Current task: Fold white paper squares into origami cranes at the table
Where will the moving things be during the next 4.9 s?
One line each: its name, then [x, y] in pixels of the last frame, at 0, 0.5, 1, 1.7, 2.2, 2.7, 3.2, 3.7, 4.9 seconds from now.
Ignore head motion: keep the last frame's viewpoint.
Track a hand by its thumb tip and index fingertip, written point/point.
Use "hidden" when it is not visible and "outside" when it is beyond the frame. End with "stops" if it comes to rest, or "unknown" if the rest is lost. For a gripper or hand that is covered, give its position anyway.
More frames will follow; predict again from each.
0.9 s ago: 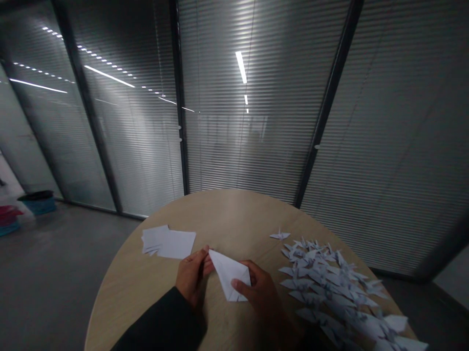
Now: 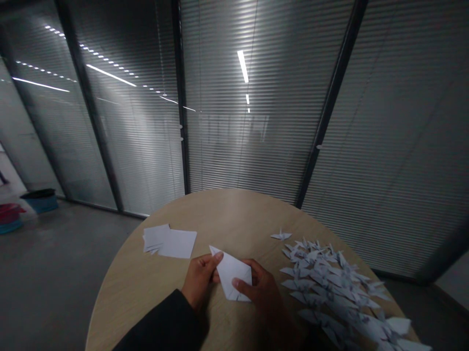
folded white paper: [234, 275] [236, 272] [236, 274] [237, 322] [237, 325] [235, 318] [237, 314] [240, 308] [242, 285]
left hand: [226, 252]/[227, 269] [232, 260]/[231, 274] [235, 264]/[237, 270] [245, 318]/[224, 310] [250, 323]/[229, 317] [247, 290]/[221, 298] [246, 288]/[224, 300] [246, 287]/[225, 301] [239, 272]/[235, 297]
right hand: [233, 281]/[233, 268] [236, 277]/[236, 264] [235, 279]/[236, 265] [233, 283]/[235, 289] [238, 274]/[236, 284] [235, 274]/[234, 281] [237, 273]/[239, 285] [243, 267]/[241, 278] [247, 263]/[243, 274]

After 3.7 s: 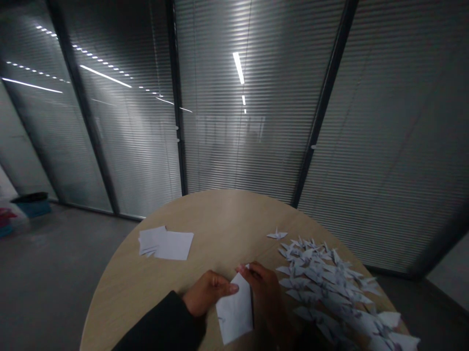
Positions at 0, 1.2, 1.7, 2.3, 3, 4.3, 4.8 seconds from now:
folded white paper: [236, 308] [238, 285] [240, 279] [235, 268] [229, 272] [237, 297] [236, 296]
left hand: [241, 286]/[221, 301] [234, 272]/[231, 297] [233, 272]/[227, 285] [229, 264]/[225, 279] [237, 278]/[234, 286] [244, 295]/[237, 301] [241, 283]/[233, 299]
right hand: [239, 267]/[237, 278] [243, 263]/[239, 274] [244, 259]/[243, 273] [241, 266]/[242, 279] [234, 271]/[240, 286] stops

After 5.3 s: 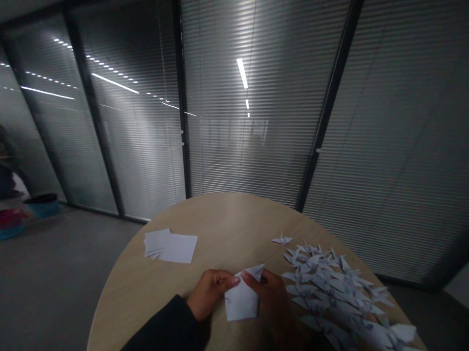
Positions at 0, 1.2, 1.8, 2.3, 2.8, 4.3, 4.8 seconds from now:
folded white paper: [242, 296] [240, 306] [237, 304] [237, 304] [234, 288] [235, 265] [237, 267]
left hand: [241, 277]/[235, 297] [243, 280]/[235, 298] [241, 281]/[234, 293] [241, 279]/[232, 293] [232, 266]/[227, 278] [227, 260]/[229, 248] [226, 258]/[226, 264]

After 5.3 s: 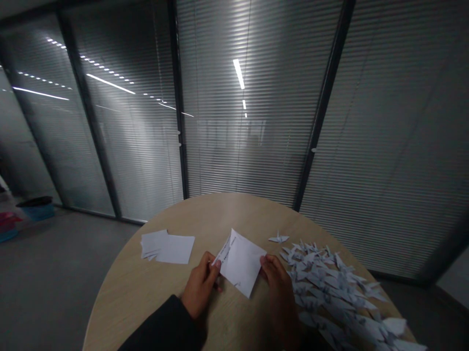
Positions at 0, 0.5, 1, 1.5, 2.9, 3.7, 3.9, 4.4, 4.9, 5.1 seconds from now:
folded white paper: [240, 263] [246, 267] [251, 272] [234, 315] [225, 265] stops
left hand: [223, 259]/[218, 270] [228, 266]/[222, 275] [243, 300]/[236, 292] [234, 280]/[238, 277] [220, 259]/[228, 253] [219, 260]/[228, 255] [219, 260]/[229, 255] [219, 258]/[230, 253] [216, 256]/[224, 252] [216, 256]/[223, 252]
right hand: [262, 258]/[258, 265] [268, 255]/[263, 261] [268, 254]/[265, 257] [237, 275]/[230, 279] [218, 307]/[221, 290] [215, 300]/[215, 294] [216, 296]/[218, 294] [222, 294]/[219, 298] [231, 293]/[224, 293] [236, 283]/[231, 288]

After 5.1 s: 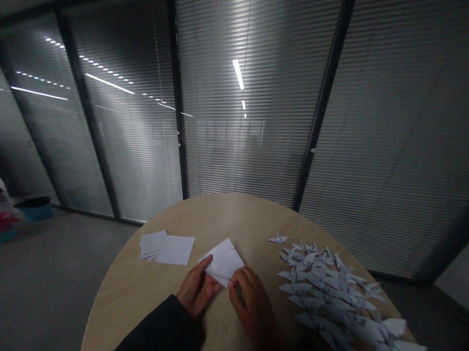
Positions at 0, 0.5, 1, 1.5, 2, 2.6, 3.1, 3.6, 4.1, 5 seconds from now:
folded white paper: [224, 264] [227, 265] [227, 266] [229, 268] [232, 267] [234, 270] stops
left hand: [215, 257]/[222, 252] [217, 256]/[228, 253] [234, 280]/[234, 280] [231, 278]/[234, 270] [232, 275]/[228, 259] [234, 276]/[228, 261] [228, 266]/[228, 262] [224, 259]/[222, 262] [223, 258]/[221, 262] [210, 250]/[209, 240]
right hand: [236, 284]/[230, 289] [239, 274]/[238, 284] [241, 275]/[240, 284] [238, 279]/[244, 258] [237, 277]/[237, 276] [232, 281]/[233, 283] stops

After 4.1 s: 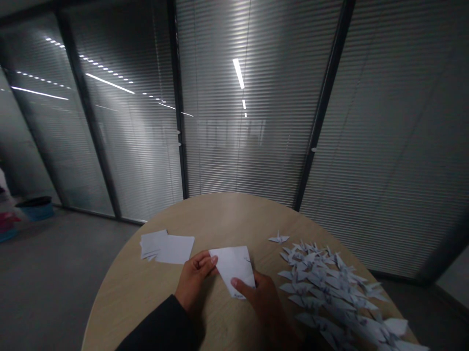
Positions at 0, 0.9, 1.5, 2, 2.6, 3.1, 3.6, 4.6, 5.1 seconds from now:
left hand: [223, 257]/[221, 261] [210, 250]/[210, 239] [212, 250]/[205, 238] [223, 256]/[225, 275] [222, 256]/[220, 277] [229, 263]/[229, 281] [229, 265]/[226, 286] [230, 268]/[233, 280] [232, 272]/[231, 288]

